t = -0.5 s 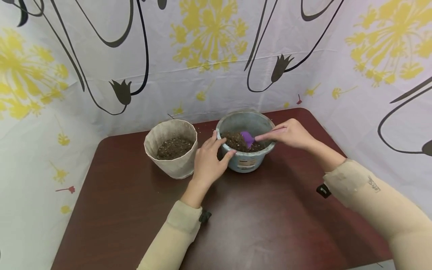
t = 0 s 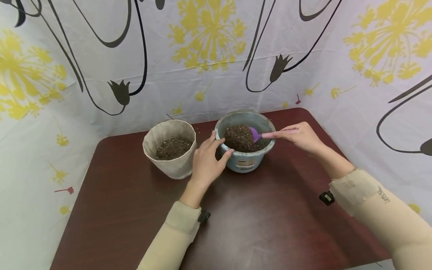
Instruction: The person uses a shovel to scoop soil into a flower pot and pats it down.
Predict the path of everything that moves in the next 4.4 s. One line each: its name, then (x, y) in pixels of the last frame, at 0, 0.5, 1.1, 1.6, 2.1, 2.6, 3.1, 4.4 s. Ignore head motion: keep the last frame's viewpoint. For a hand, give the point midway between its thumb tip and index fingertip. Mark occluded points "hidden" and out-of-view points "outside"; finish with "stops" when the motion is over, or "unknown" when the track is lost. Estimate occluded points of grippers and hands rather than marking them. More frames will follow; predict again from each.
purple garden shovel with pink handle: (261, 136) (260, 131) (238, 125) (208, 128) (199, 130) (195, 130) (190, 125) (255, 128)
left hand: (233, 145) (228, 142) (194, 147) (171, 152) (167, 155) (167, 155) (167, 156) (237, 151)
right hand: (276, 134) (275, 130) (253, 123) (221, 126) (212, 130) (211, 130) (208, 129) (263, 129)

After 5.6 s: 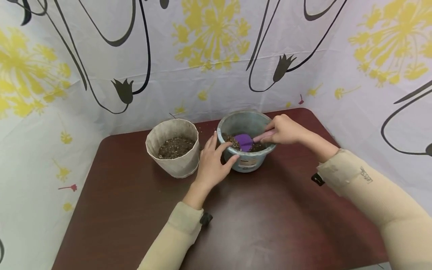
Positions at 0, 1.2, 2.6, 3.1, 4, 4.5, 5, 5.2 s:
purple garden shovel with pink handle: (254, 140) (265, 134) (200, 122) (216, 118) (261, 129) (259, 142) stops
left hand: (239, 150) (236, 151) (169, 158) (171, 154) (240, 149) (241, 150) (245, 149) (244, 149)
right hand: (266, 140) (280, 135) (213, 124) (231, 120) (269, 130) (270, 140) (265, 144) (268, 141)

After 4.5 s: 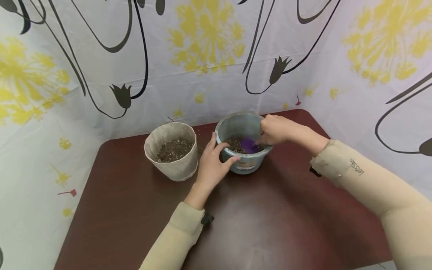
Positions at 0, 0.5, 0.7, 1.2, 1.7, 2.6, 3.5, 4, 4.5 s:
purple garden shovel with pink handle: (257, 143) (253, 146) (254, 143) (259, 136) (260, 134) (249, 125) (197, 134) (191, 129) (189, 140)
left hand: (238, 152) (243, 151) (242, 151) (232, 154) (227, 149) (175, 154) (167, 160) stops
right hand: (267, 141) (263, 146) (265, 142) (271, 134) (271, 132) (262, 123) (210, 134) (203, 131) (202, 139)

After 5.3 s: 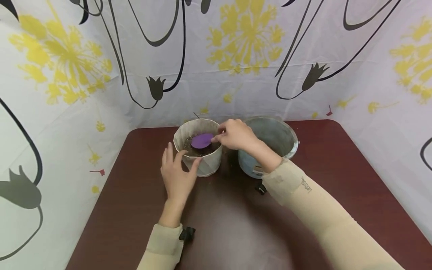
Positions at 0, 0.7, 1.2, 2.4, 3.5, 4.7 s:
purple garden shovel with pink handle: (212, 139) (215, 141) (218, 143) stops
white flower pot: (198, 147) (202, 148) (203, 150) (206, 148) stops
left hand: (197, 155) (203, 159) stops
right hand: (220, 138) (220, 146) (224, 146) stops

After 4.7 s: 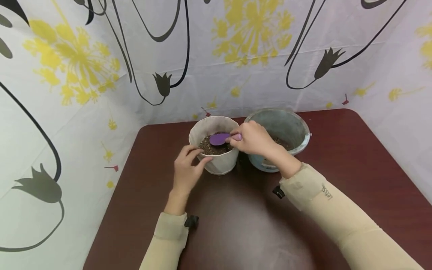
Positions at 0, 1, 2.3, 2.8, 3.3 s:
purple garden shovel with pink handle: (227, 138) (232, 136) (231, 134) (227, 137) (233, 129)
right hand: (234, 139) (238, 136) (236, 135) (234, 136) (245, 128)

